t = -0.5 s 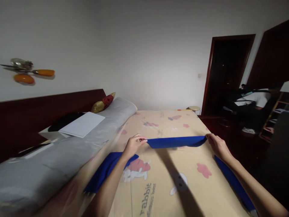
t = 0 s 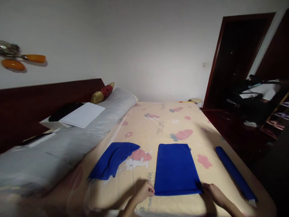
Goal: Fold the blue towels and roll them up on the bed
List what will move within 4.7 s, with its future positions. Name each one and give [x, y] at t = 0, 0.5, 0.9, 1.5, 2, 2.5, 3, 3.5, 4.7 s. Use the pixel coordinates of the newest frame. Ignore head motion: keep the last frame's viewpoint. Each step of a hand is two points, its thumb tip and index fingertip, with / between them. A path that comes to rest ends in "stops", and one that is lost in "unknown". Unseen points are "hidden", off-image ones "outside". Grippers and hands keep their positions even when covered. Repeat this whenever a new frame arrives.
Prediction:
left hand: [157, 196]/[156, 196] [163, 177]/[166, 176] [166, 194]/[166, 180] [162, 196]/[163, 183] [169, 185]/[168, 173] [163, 179]/[162, 168] [159, 180]/[159, 170] [160, 179]/[161, 168] [168, 159]/[168, 151]
right hand: [204, 187]/[205, 194] [192, 178]/[189, 177] [189, 195]/[189, 180] [165, 190]/[163, 178] [195, 189]/[196, 176] [190, 185]/[194, 174] [169, 183]/[168, 172] [186, 177]/[189, 166] [176, 160]/[179, 153]

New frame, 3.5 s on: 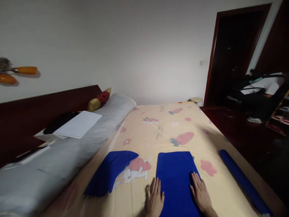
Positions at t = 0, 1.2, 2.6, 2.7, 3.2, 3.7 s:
left hand: [160, 191]/[161, 179] [169, 167]/[168, 158] outside/[157, 216] [155, 216]/[156, 214] [152, 215]/[153, 213] unknown
right hand: [190, 187]/[191, 175] [178, 168]/[180, 160] [206, 215]/[206, 216] [206, 211]/[207, 212] [203, 208]/[196, 199] unknown

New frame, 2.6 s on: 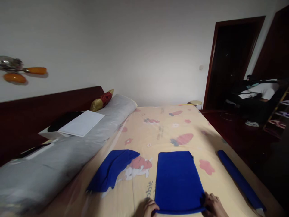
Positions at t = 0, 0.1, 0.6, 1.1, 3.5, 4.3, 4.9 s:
right hand: [204, 210]/[204, 211] [204, 206]/[205, 207] [201, 204]/[194, 195] unknown

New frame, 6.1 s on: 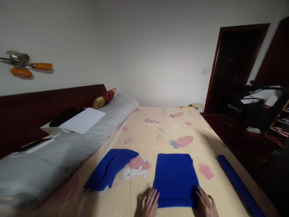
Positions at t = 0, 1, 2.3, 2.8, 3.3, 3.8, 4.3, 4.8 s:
blue towel: [176, 180] [176, 186] [176, 185] [176, 185] [176, 185] [176, 186] [176, 182] [176, 183]
left hand: [153, 202]/[159, 193] [152, 211]/[159, 205] [163, 203]/[168, 193] [159, 198]/[159, 187] [157, 214]/[164, 204] [159, 204]/[163, 199] [170, 204]/[173, 192] [172, 201]/[175, 190]

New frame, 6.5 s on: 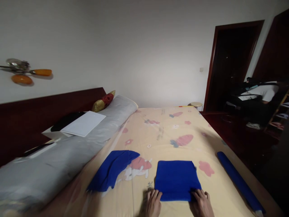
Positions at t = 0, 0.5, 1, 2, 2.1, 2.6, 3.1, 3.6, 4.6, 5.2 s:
blue towel: [177, 181] [177, 183] [176, 184] [176, 183] [176, 184] [176, 184] [177, 184] [176, 183] [177, 187] [176, 188]
left hand: [156, 202]/[162, 194] [176, 201]/[179, 190] [161, 201]/[166, 190] [160, 198]/[162, 187] [160, 198]/[162, 187] [162, 193]/[162, 182] [156, 207]/[164, 195] [159, 197]/[163, 187] [171, 197]/[174, 187] [159, 196]/[161, 185]
right hand: [194, 201]/[191, 195] [182, 203]/[178, 192] [191, 201]/[188, 189] [197, 191]/[192, 185] [196, 189]/[193, 182] [191, 192]/[189, 184] [200, 208]/[193, 194] [196, 198]/[192, 191] [184, 197]/[182, 188] [194, 198]/[191, 188]

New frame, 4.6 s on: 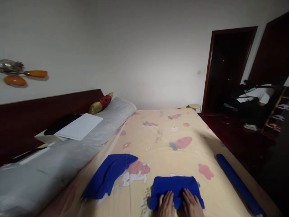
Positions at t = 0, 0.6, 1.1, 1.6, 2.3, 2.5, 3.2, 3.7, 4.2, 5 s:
left hand: [170, 202]/[174, 192] [158, 202]/[160, 190] [156, 213]/[164, 199] [166, 205]/[169, 193] [167, 200]/[171, 190] [169, 195]/[170, 186] [156, 207]/[161, 196] [156, 200]/[160, 189] [171, 195]/[172, 182] [157, 199]/[163, 184]
right hand: [184, 203]/[181, 193] [194, 203]/[190, 193] [196, 212]/[190, 201] [188, 204]/[183, 195] [185, 201]/[179, 190] [180, 198]/[177, 190] [197, 203]/[192, 191] [198, 200]/[194, 192] [183, 197]/[180, 183] [196, 196]/[192, 183]

